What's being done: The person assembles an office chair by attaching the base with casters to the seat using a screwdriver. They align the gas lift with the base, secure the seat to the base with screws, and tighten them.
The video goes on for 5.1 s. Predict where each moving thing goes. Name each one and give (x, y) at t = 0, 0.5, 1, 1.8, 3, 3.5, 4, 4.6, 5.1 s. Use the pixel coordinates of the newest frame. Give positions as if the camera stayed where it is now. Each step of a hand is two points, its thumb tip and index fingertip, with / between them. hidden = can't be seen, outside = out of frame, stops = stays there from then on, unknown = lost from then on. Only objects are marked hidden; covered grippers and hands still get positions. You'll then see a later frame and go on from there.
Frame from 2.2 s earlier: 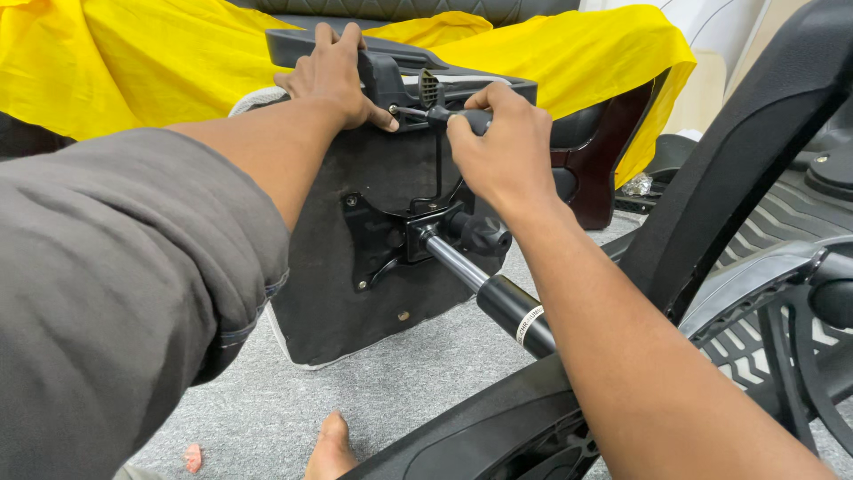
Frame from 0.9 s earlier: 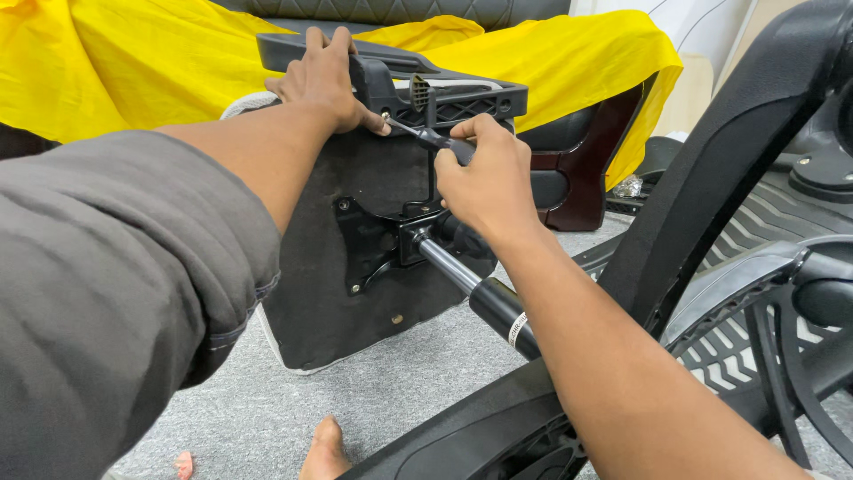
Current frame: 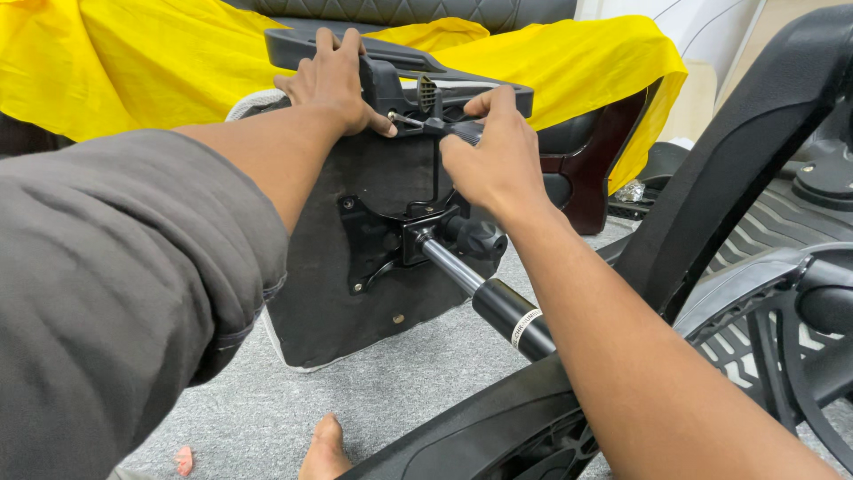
right hand: (450, 127)/(475, 100) (461, 145)/(484, 128) (473, 120)/(467, 153) (453, 147)/(466, 137) (455, 147)/(465, 142) (454, 141)/(466, 126) (451, 132)/(466, 117) (462, 151)/(475, 157) (454, 145)/(469, 142)

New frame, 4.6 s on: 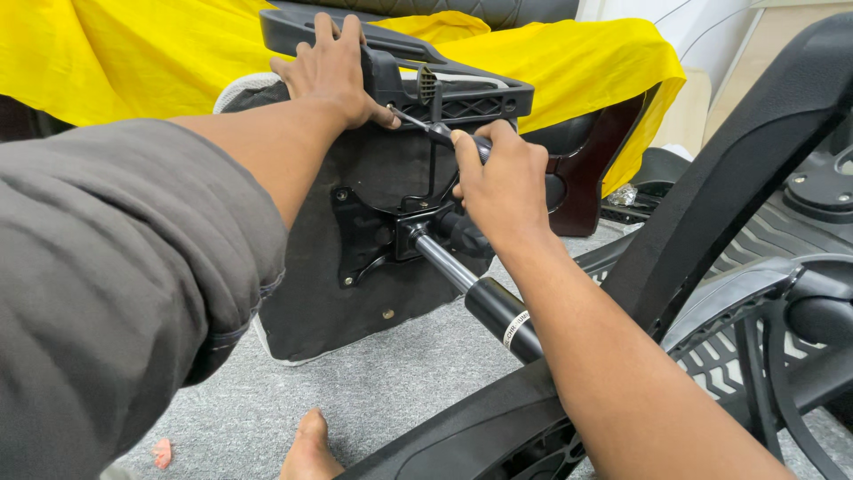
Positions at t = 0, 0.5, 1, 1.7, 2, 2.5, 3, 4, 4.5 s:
right hand: (458, 149)/(471, 156) (450, 143)/(465, 139) (469, 138)/(475, 152) (451, 148)/(475, 129) (462, 141)/(471, 163) (463, 144)/(474, 161) (453, 132)/(472, 134) (453, 143)/(474, 131) (449, 151)/(464, 136)

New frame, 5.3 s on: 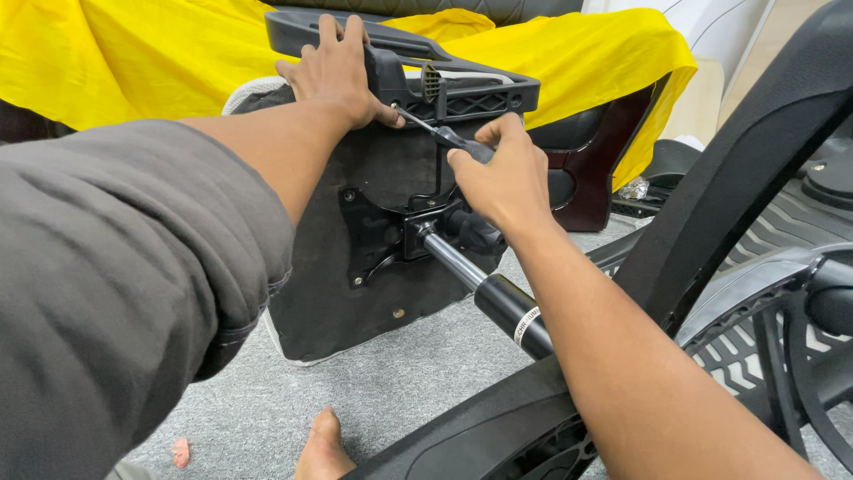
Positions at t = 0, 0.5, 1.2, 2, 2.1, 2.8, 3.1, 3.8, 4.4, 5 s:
black-handled screwdriver: (446, 136) (441, 133) (437, 134) (437, 135) (436, 132) (432, 127) (434, 131) (432, 118) (432, 130) (439, 142)
right hand: (456, 148)/(483, 138) (455, 134)/(453, 138) (450, 156)/(456, 152) (451, 125)/(451, 136) (442, 136)/(449, 139) (438, 134)/(440, 127) (446, 127)/(449, 138) (446, 132)/(450, 120) (441, 133)/(446, 154) (444, 133)/(448, 148)

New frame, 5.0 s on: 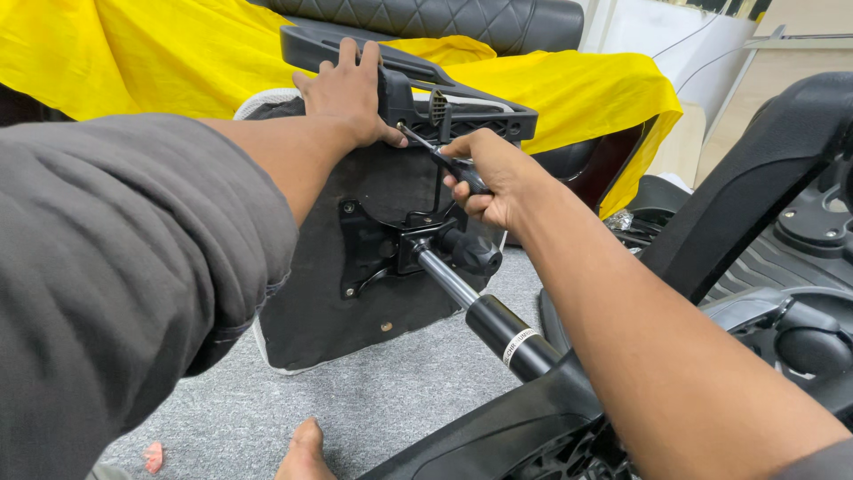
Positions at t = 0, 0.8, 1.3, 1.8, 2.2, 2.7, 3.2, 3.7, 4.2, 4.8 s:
black-handled screwdriver: (445, 160) (438, 147) (438, 158) (442, 157) (435, 146) (435, 152) (440, 170) (432, 161) (441, 150) (439, 146)
right hand: (451, 152)/(453, 166) (443, 152)/(457, 145) (453, 154)/(448, 164) (446, 170)/(456, 181) (439, 154)/(455, 152) (438, 150)/(446, 152) (445, 162)/(439, 177) (433, 171)/(435, 184) (446, 173)/(454, 167) (447, 157)/(449, 148)

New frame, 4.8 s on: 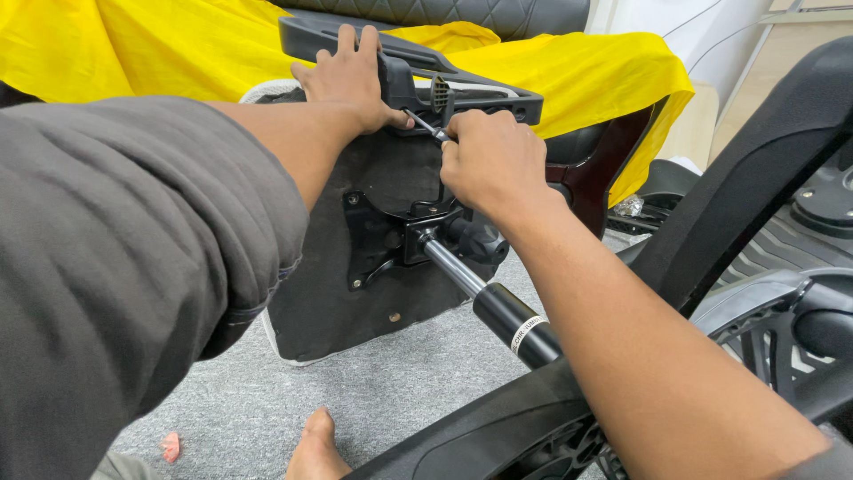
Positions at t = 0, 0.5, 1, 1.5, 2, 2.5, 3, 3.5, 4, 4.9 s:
right hand: (450, 148)/(453, 139) (451, 130)/(450, 139) (460, 142)/(463, 126) (446, 144)/(445, 161) (463, 152)/(463, 154) (443, 146)/(458, 141) (442, 145)/(441, 171) (448, 149)/(456, 152) (452, 135)/(463, 139) (457, 141)/(457, 152)

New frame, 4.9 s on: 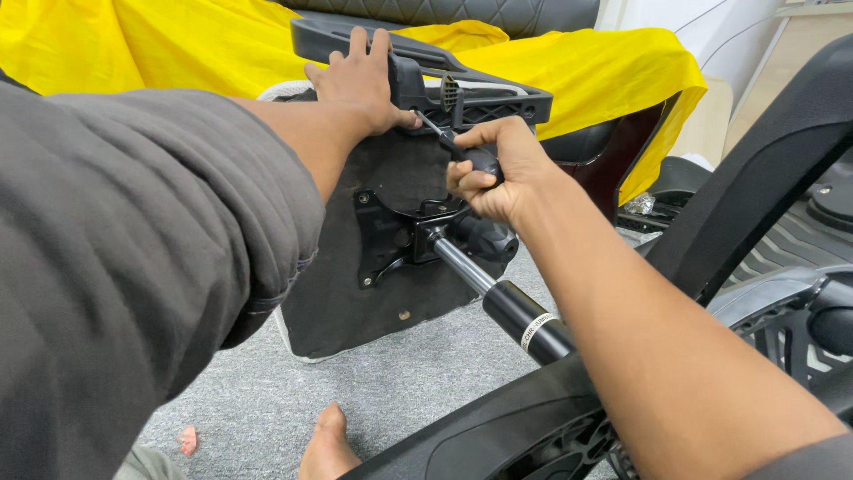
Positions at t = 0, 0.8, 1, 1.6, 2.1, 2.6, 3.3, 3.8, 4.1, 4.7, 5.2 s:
right hand: (465, 140)/(465, 151) (449, 141)/(469, 137) (447, 135)/(460, 144) (457, 160)/(467, 141) (462, 153)/(465, 133) (460, 155)/(468, 140) (454, 149)/(463, 141) (455, 149)/(453, 158) (461, 160)/(465, 142) (461, 151)/(464, 140) (460, 148)/(464, 134)

